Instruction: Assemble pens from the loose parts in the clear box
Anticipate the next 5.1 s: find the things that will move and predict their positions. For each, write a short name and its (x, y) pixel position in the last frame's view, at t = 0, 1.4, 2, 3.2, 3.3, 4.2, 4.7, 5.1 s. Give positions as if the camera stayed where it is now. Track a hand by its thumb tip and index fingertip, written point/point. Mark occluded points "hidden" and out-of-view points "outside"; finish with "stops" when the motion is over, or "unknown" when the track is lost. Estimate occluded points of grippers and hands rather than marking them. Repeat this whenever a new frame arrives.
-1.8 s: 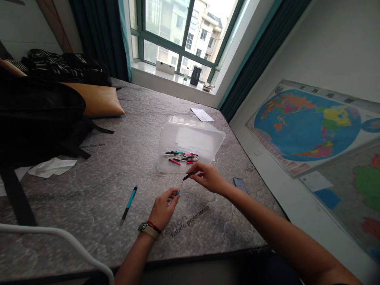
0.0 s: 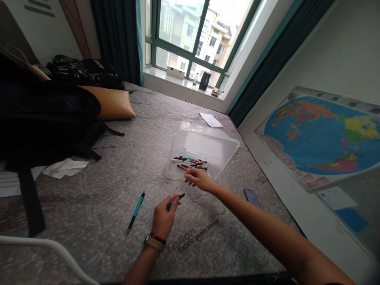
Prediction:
teal pen barrel: (171, 203) (170, 203) (170, 203) (170, 203) (171, 203) (175, 206) (176, 206) (182, 208)
black pen grip: (182, 196) (180, 196) (181, 196) (185, 192) (188, 188) (183, 193) (180, 201) (184, 202)
left hand: (179, 198)/(181, 196) (177, 197)/(180, 196) (177, 197)/(181, 196) (179, 199)/(180, 192) (179, 199)/(181, 192) (183, 202)/(186, 197) (181, 204)/(186, 196) (187, 208)/(192, 202)
right hand: (184, 175)/(184, 178) (181, 183)/(180, 185) (180, 185)/(179, 186) (190, 192)/(187, 187) (192, 189)/(189, 183) (190, 190)/(184, 182) (182, 201)/(181, 197) (183, 199)/(185, 196)

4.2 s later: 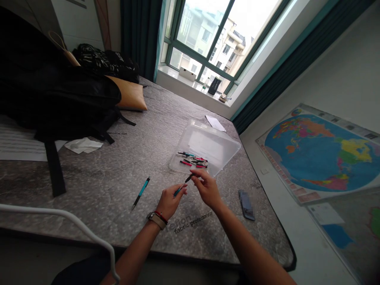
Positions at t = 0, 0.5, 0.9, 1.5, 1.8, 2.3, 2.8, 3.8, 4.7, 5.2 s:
teal pen barrel: (178, 191) (179, 192) (184, 194) (188, 192) (192, 197) (193, 225) (199, 223) (198, 221) (197, 221) (193, 220)
black pen grip: (188, 179) (184, 186) (186, 189) (191, 189) (197, 193) (202, 216) (202, 217) (204, 218) (202, 216) (196, 213)
left hand: (186, 189)/(188, 185) (184, 190)/(188, 185) (189, 194)/(192, 191) (189, 195)/(190, 200) (193, 201)/(195, 206) (199, 225)/(199, 220) (199, 224)/(194, 228) (204, 228)/(196, 226) (202, 225)/(194, 225) (196, 223)/(192, 225)
right hand: (194, 177)/(190, 171) (186, 186)/(185, 183) (186, 186)/(188, 185) (192, 190)/(190, 185) (194, 193)/(196, 189) (205, 219)/(199, 212) (206, 224)/(200, 217) (205, 216)/(201, 218) (203, 217)/(199, 217) (204, 221)/(200, 222)

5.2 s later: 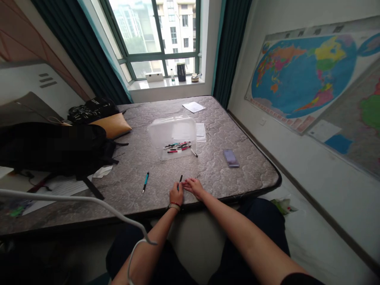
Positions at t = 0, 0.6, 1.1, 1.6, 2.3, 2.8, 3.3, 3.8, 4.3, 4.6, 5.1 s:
teal pen barrel: (180, 183) (171, 184) stops
black pen grip: (181, 178) (174, 181) (175, 182) (174, 182) (174, 183) (173, 182) (173, 182) (174, 182) stops
left hand: (181, 183)/(182, 186) (171, 187)/(171, 189) stops
right hand: (186, 180)/(186, 182) (183, 150)/(184, 151) (177, 143)/(176, 143) (178, 143)/(178, 144) (177, 143)/(176, 143) (177, 171)/(177, 169) (179, 174)/(179, 171) (180, 175)/(180, 173) stops

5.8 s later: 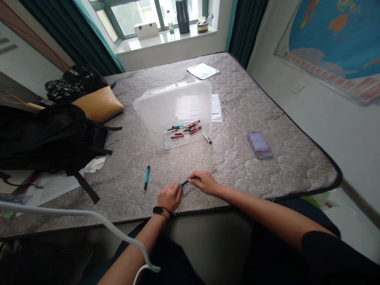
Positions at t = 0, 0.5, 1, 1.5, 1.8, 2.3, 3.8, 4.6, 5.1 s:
teal pen barrel: (181, 186) (181, 186) (181, 187) (183, 187) (185, 181) (183, 178) (154, 169) (156, 167) (161, 169)
black pen grip: (185, 182) (185, 183) (185, 184) (186, 185) (188, 178) (185, 177) (145, 164) (145, 167) (149, 168)
small silver pen tip: (189, 180) (189, 180) (189, 180) hidden hidden hidden (139, 161) (139, 167) (143, 167)
left hand: (181, 188)/(179, 190) (182, 188)/(180, 189) (182, 188)/(180, 190) (183, 190)/(183, 188) (185, 183)/(186, 180) (181, 181)/(183, 182) (149, 165)/(153, 163) (151, 165)/(153, 165) (155, 166)/(156, 166)
right hand: (190, 181)/(189, 180) (189, 181)/(190, 182) (189, 182)/(189, 183) (189, 182)/(196, 188) (189, 172)/(198, 184) (186, 172)/(194, 181) (190, 129)/(193, 128) (175, 168)/(175, 166) (175, 170)/(175, 168)

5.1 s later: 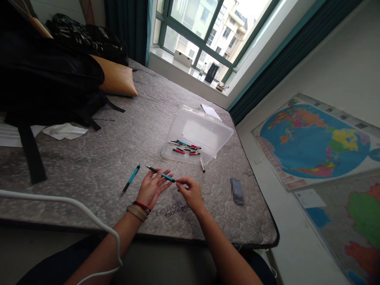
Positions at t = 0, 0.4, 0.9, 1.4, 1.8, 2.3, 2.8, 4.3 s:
small silver pen tip: (148, 167) (148, 168) (154, 170) stops
left hand: (163, 171)/(161, 172) (164, 172)/(162, 172) (169, 176)/(166, 176) (169, 177)/(166, 176) (169, 176)/(166, 176) (169, 176)/(165, 175) (169, 176)/(166, 175) (169, 178)/(168, 178)
right hand: (178, 184)/(177, 182) (177, 183)/(178, 180) (179, 187)/(177, 188) (177, 188)/(174, 194) (178, 188)/(174, 193) (176, 189)/(175, 191) (177, 188)/(175, 192) (173, 192)/(171, 193)

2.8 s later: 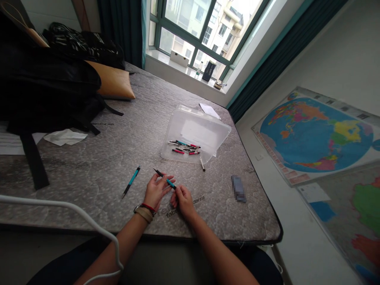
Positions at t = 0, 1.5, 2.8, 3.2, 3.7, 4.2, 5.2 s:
teal pen barrel: (169, 182) (167, 182) (165, 177) (159, 179) (154, 177) (155, 174) (147, 177)
black pen grip: (159, 173) (159, 174) (168, 170) (166, 175) (153, 188) hidden hidden
small silver pen tip: (154, 169) (155, 169) (170, 165) (171, 172) (153, 196) hidden hidden
left hand: (168, 176)/(165, 176) (169, 178)/(168, 178) (170, 177)/(169, 179) (163, 181)/(164, 177) (151, 181)/(160, 181) (150, 184)/(159, 182) (145, 183)/(147, 180)
right hand: (177, 187)/(175, 192) (173, 192)/(172, 193) (196, 182)/(197, 177) stops

